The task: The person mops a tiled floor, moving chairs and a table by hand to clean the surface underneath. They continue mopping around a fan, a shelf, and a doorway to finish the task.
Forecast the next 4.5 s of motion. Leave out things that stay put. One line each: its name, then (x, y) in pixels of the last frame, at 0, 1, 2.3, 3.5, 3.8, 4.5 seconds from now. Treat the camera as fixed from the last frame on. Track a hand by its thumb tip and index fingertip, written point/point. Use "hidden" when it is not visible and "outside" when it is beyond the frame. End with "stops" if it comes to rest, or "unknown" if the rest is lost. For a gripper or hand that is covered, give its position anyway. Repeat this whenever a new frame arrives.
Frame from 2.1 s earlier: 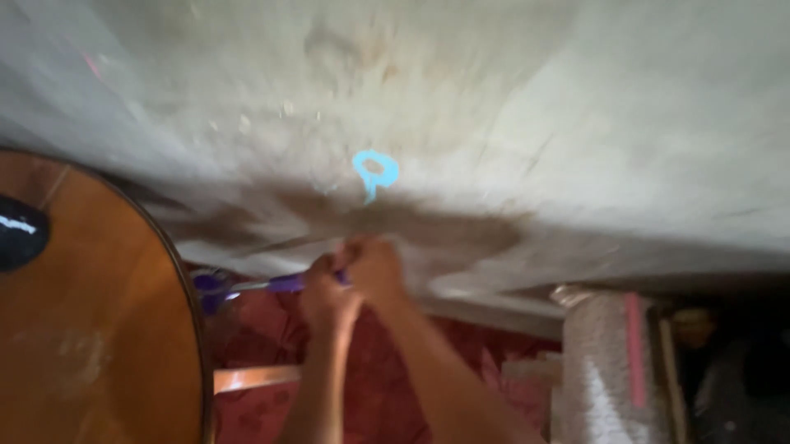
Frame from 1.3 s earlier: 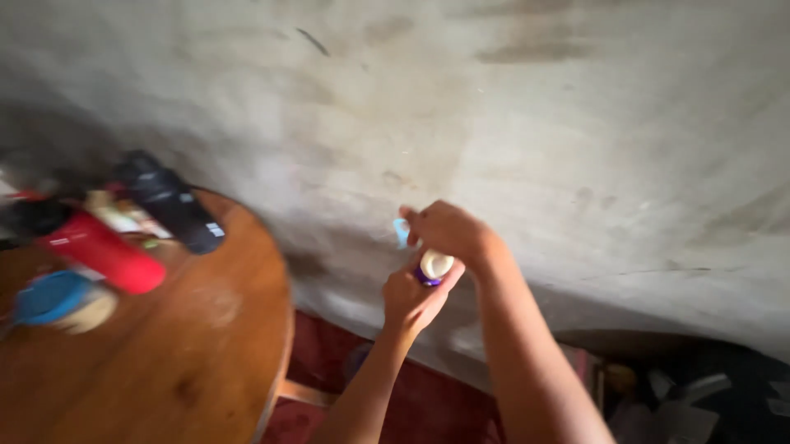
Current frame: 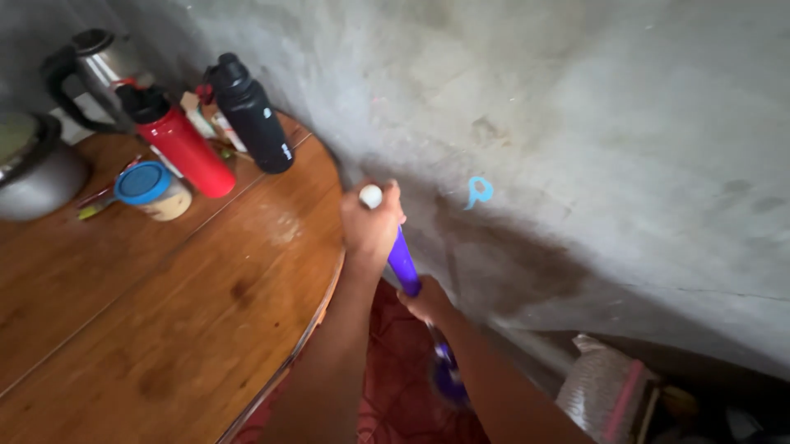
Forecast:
purple spin mop: (410, 286) (351, 251) (278, 422) outside outside outside
left hand: (393, 185)/(392, 203) (324, 157)/(326, 169) (172, 360)/(188, 372) outside outside outside
right hand: (398, 294)/(408, 300) (342, 266)/(351, 270) (293, 418)/(292, 402) outside outside outside

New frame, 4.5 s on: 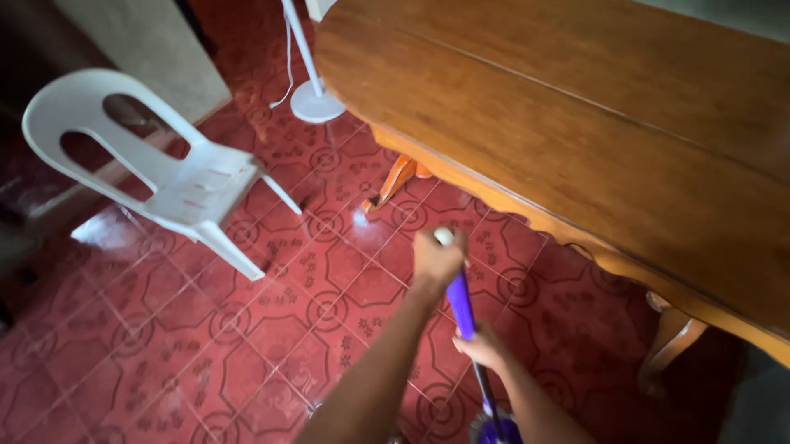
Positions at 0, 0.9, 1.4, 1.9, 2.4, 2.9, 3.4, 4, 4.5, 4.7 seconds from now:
purple spin mop: (465, 327) (427, 309) (299, 236) (287, 231) (238, 217) (223, 187) (287, 229) (372, 196) (420, 238) (418, 320)
left hand: (464, 233)/(465, 250) (411, 216)/(410, 228) (270, 150)/(275, 162) (246, 136)/(253, 151) (195, 128)/(203, 144) (180, 110)/(185, 124) (251, 144)/(256, 153) (379, 116)/(377, 128) (525, 211)/(521, 207) (507, 380)/(514, 361)
right hand: (457, 343)/(464, 348) (424, 327)/(427, 326) (306, 248)/(311, 249) (301, 249)/(306, 250) (255, 236)/(260, 236) (236, 207)/(238, 195) (301, 253)/(305, 249) (371, 205)/(374, 196) (448, 275)/(461, 266) (484, 372)/(492, 371)

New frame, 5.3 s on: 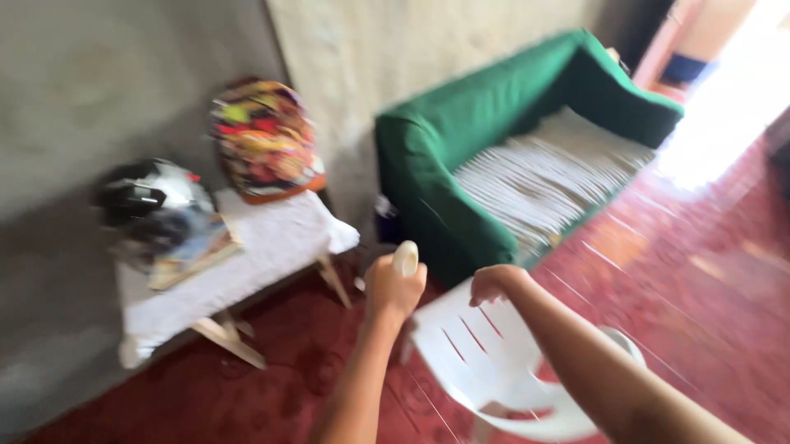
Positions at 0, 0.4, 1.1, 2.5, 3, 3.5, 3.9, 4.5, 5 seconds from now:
purple spin mop: (405, 265) (519, 319) (359, 349) outside outside outside outside hidden hidden
white plastic chair: (506, 364) (515, 356) (440, 305) outside outside outside stops
left hand: (419, 262)/(412, 267) (568, 248)/(557, 248) (373, 239)/(364, 249) outside outside unknown
right hand: (470, 307)/(473, 303) (576, 368)/(586, 365) (491, 268)/(500, 268) outside outside outside unknown

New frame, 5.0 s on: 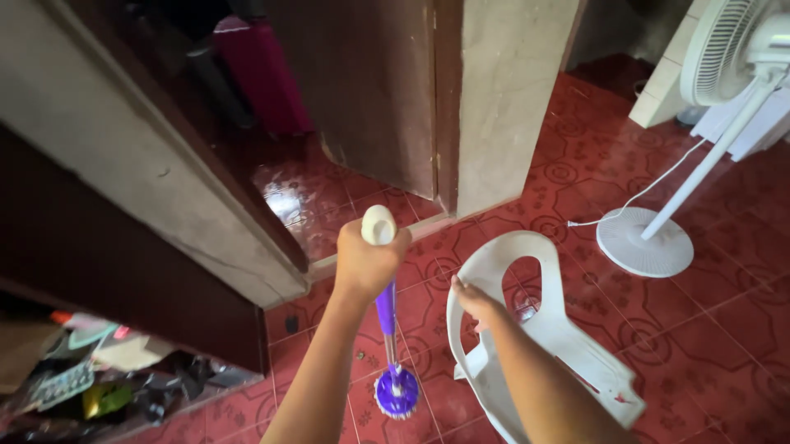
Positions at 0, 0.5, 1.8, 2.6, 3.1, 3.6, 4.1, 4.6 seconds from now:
purple spin mop: (388, 323) (400, 210) outside outside outside hidden outside hidden
white plastic chair: (537, 339) (528, 348) outside outside outside outside outside outside
left hand: (404, 232)/(393, 244) (452, 152)/(444, 159) outside unknown
right hand: (452, 277)/(460, 285) (483, 279)/(454, 294) outside outside outside outside outside outside

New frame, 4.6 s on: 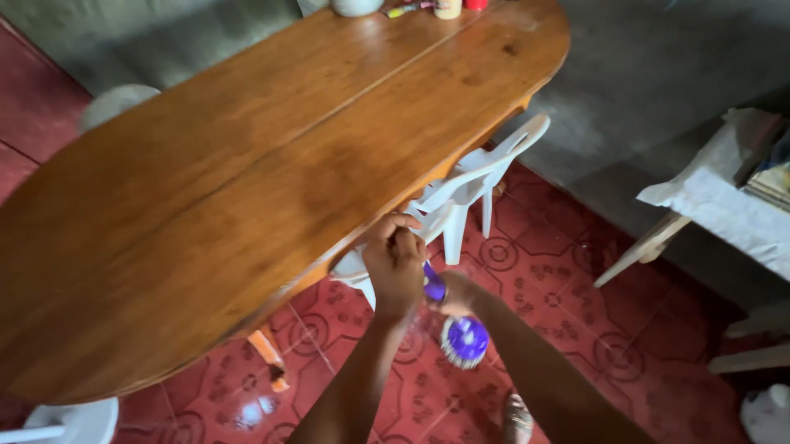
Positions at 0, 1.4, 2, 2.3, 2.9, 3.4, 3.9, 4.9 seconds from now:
purple spin mop: (434, 290) (673, 284) (729, 256) (737, 270) (772, 326) (764, 302) (748, 298) (755, 316)
left hand: (406, 230)/(419, 229) (725, 230)/(726, 249) outside outside/(789, 273) outside (788, 286)/outside (788, 301)/(778, 313) (776, 321)/(781, 335)
right hand: (428, 304)/(427, 298) (618, 299)/(612, 278) (661, 261)/(670, 261) (663, 292)/(659, 295) (712, 301)/(715, 293) (717, 317)/(720, 301) (711, 305)/(708, 298) (697, 316)/(700, 311)

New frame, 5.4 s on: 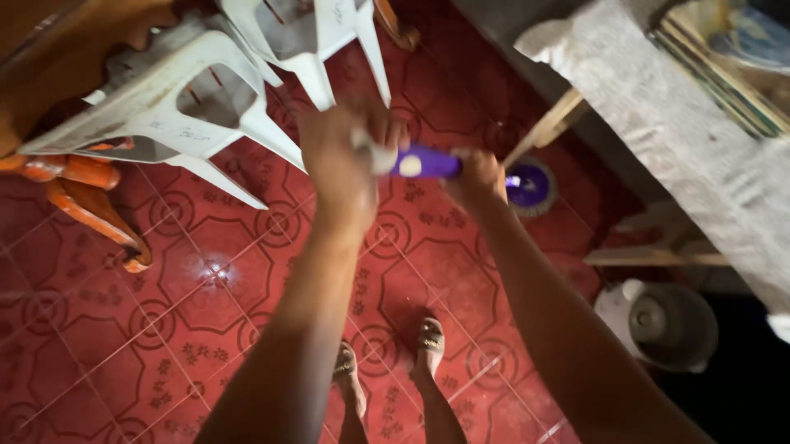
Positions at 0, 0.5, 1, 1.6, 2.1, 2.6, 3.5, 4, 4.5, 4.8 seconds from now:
purple spin mop: (444, 165) (470, 150) (467, 107) (369, 99) (466, 172) (414, 110) (665, 292) outside (646, 333) (530, 182)
left hand: (355, 109)/(354, 142) (399, 117)/(423, 145) (425, 19)/(443, 49) outside (436, 41)/(435, 70) outside (693, 175)/(676, 197) outside (715, 238)/(684, 271) (693, 3)/(638, 85)
right hand: (446, 167)/(447, 163) (468, 157)/(474, 149) (456, 124)/(470, 124) (375, 129)/(388, 132) (458, 188)/(465, 194) (411, 139)/(417, 142) (627, 297)/(626, 291) (754, 357)/(759, 351) (594, 323)/(600, 324) (490, 183)/(501, 182)

